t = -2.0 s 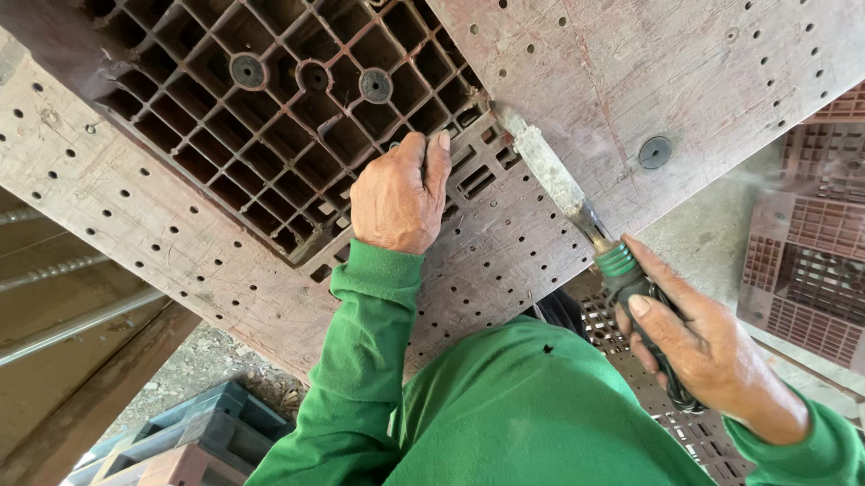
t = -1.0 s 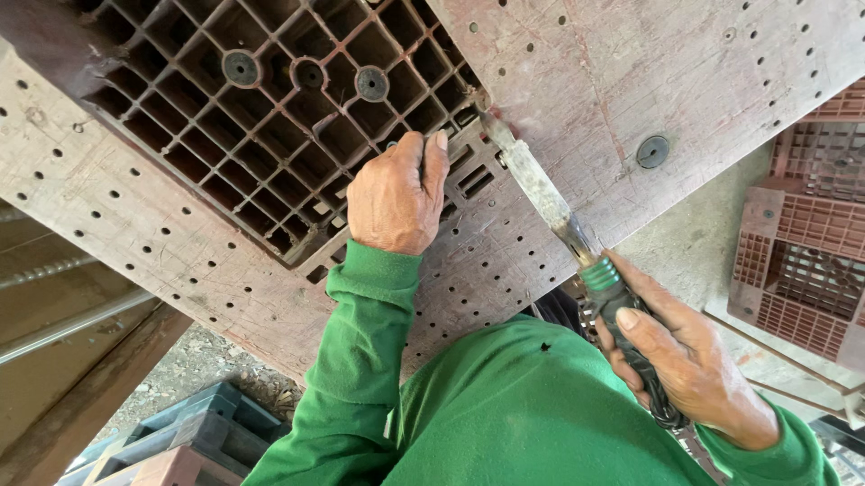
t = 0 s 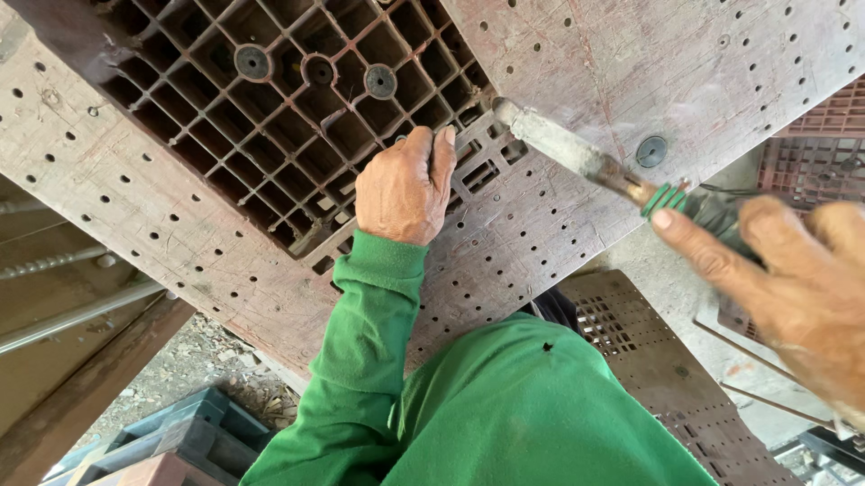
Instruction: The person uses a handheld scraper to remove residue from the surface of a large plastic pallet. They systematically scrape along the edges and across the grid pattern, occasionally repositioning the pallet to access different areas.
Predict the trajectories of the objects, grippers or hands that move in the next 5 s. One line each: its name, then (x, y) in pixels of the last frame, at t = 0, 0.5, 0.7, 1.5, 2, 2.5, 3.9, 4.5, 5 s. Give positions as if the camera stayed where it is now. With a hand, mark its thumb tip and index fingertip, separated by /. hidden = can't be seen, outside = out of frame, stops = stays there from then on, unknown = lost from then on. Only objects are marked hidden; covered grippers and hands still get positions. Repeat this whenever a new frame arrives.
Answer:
green-handled heated scraper tool: (635, 189) (633, 167) (638, 162) (642, 196) (635, 180) (672, 196) (581, 240) stops
right hand: (735, 267)/(673, 226) (744, 233)/(666, 173) (725, 228)/(666, 179) (752, 271)/(690, 222) (706, 240)/(660, 196) (739, 294)/(716, 225) (619, 318)/(609, 259) (616, 315)/(599, 254) (619, 307)/(603, 248)

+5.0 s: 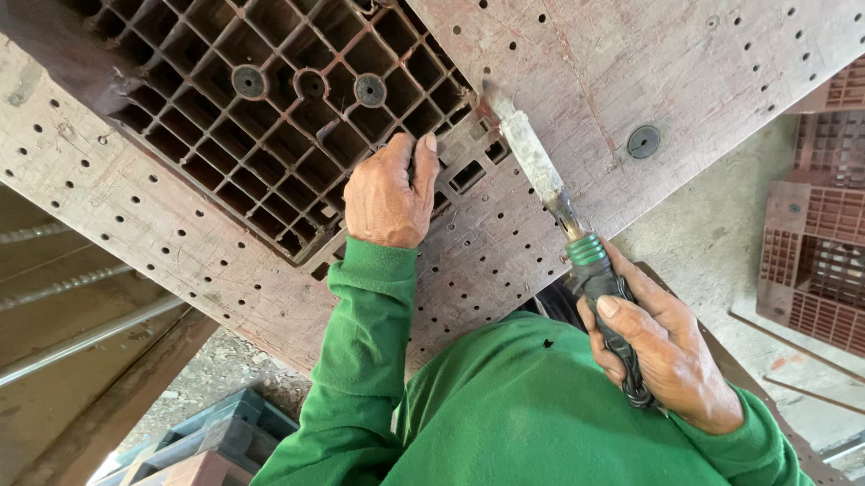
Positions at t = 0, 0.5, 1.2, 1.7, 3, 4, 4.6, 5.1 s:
green-handled heated scraper tool: (574, 232) (578, 256) (615, 235) (640, 180) (571, 266) (696, 216) (703, 163) (631, 198)
left hand: (432, 141)/(411, 177) (437, 137)/(414, 170) (434, 140)/(409, 171) (432, 139)/(408, 170) (455, 164)/(430, 131) (439, 168)/(414, 151) (490, 265)/(469, 251) (492, 314)/(468, 296)
right hand: (610, 303)/(597, 242) (617, 328)/(603, 271) (673, 328)/(647, 263) (738, 250)/(680, 213) (603, 339)/(592, 279) (747, 295)/(747, 206) (796, 231)/(758, 140) (712, 273)/(665, 222)

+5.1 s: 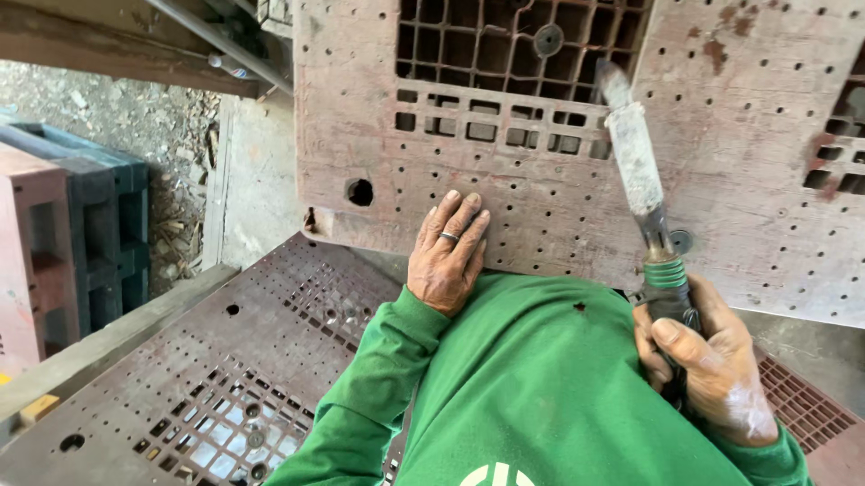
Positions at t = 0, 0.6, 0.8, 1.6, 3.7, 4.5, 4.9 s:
green-handled heated scraper tool: (658, 244) (530, 209) (483, 209) (431, 206) (362, 217) (366, 220) (351, 209)
left hand: (480, 243)/(484, 212) (348, 172)/(333, 142) (340, 107)/(301, 61) (294, 65)/(272, 30) outside outside outside
right hand: (664, 325)/(652, 285) (527, 278)/(540, 229) (490, 272)/(506, 216) (427, 268)/(448, 209) (337, 248)/(374, 237) (342, 254)/(376, 242) (322, 243)/(363, 233)

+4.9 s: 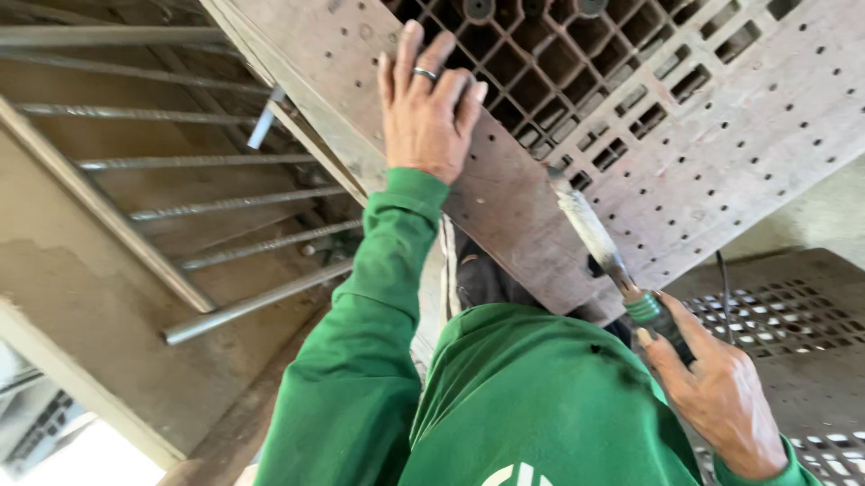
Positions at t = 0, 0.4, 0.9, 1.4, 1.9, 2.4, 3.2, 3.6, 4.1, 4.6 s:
green-handled heated scraper tool: (627, 288) (604, 303) (606, 303) (636, 314) (622, 301) (625, 291) (641, 280) (641, 316) (623, 300) (623, 301)
left hand: (480, 84)/(465, 81) (533, 113)/(502, 132) (533, 105)/(504, 122) (532, 98)/(500, 118) stops
right hand: (647, 337)/(659, 295) (611, 352)/(637, 320) (612, 349)/(639, 318) (632, 374)/(651, 336) (629, 352)/(636, 327) (631, 333)/(643, 312) (659, 323)/(664, 304) (659, 354)/(646, 348) (646, 336)/(631, 350) (644, 336)/(630, 343)

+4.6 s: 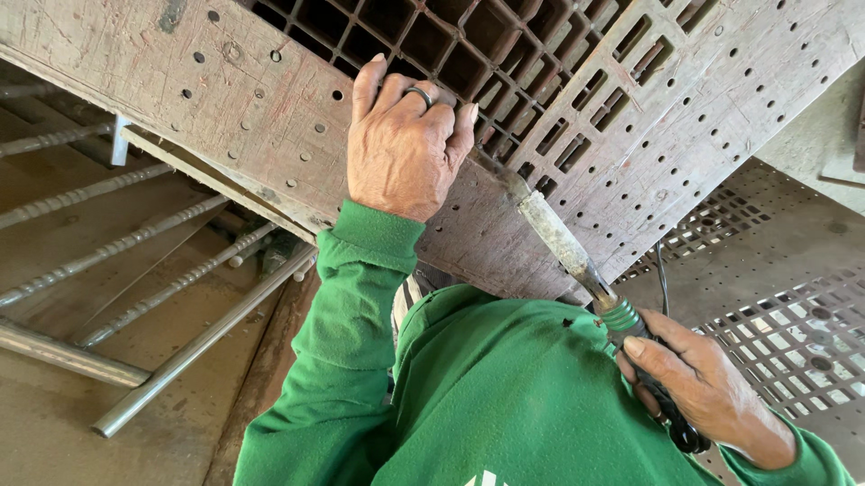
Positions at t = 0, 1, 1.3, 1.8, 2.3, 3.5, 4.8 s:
green-handled heated scraper tool: (604, 298) (607, 306) (636, 281) (677, 237) (700, 214) (686, 243) (617, 272)
right hand: (633, 338)/(617, 338) (635, 347)/(623, 330) (664, 371)/(679, 286) (770, 299)/(715, 261) (787, 280)/(719, 235) (743, 324)/(730, 243) (670, 332)/(646, 277)

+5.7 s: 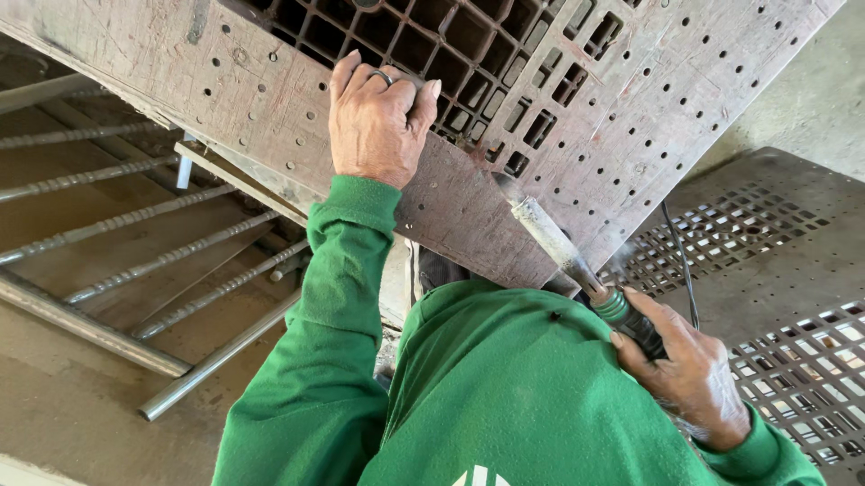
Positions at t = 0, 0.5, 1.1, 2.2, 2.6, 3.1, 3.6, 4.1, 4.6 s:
green-handled heated scraper tool: (595, 290) (594, 281) (594, 273) (591, 276) (572, 284) (600, 296) (601, 289) (587, 282) (605, 268)
left hand: (437, 80)/(410, 109) (436, 81)/(410, 108) (438, 81)/(410, 107) (438, 86)/(411, 110) (473, 87)/(437, 94) (566, 20)/(516, 25) (552, 70)/(520, 83) (549, 72)/(527, 79) (509, 18)/(496, 32)
right hand: (614, 343)/(635, 289) (607, 338)/(629, 286) (609, 318)/(636, 281) (612, 320)/(626, 279) (590, 329)/(605, 293) (609, 341)/(628, 305) (617, 335)/(635, 296) (602, 327)/(620, 287) (625, 317)/(640, 268)

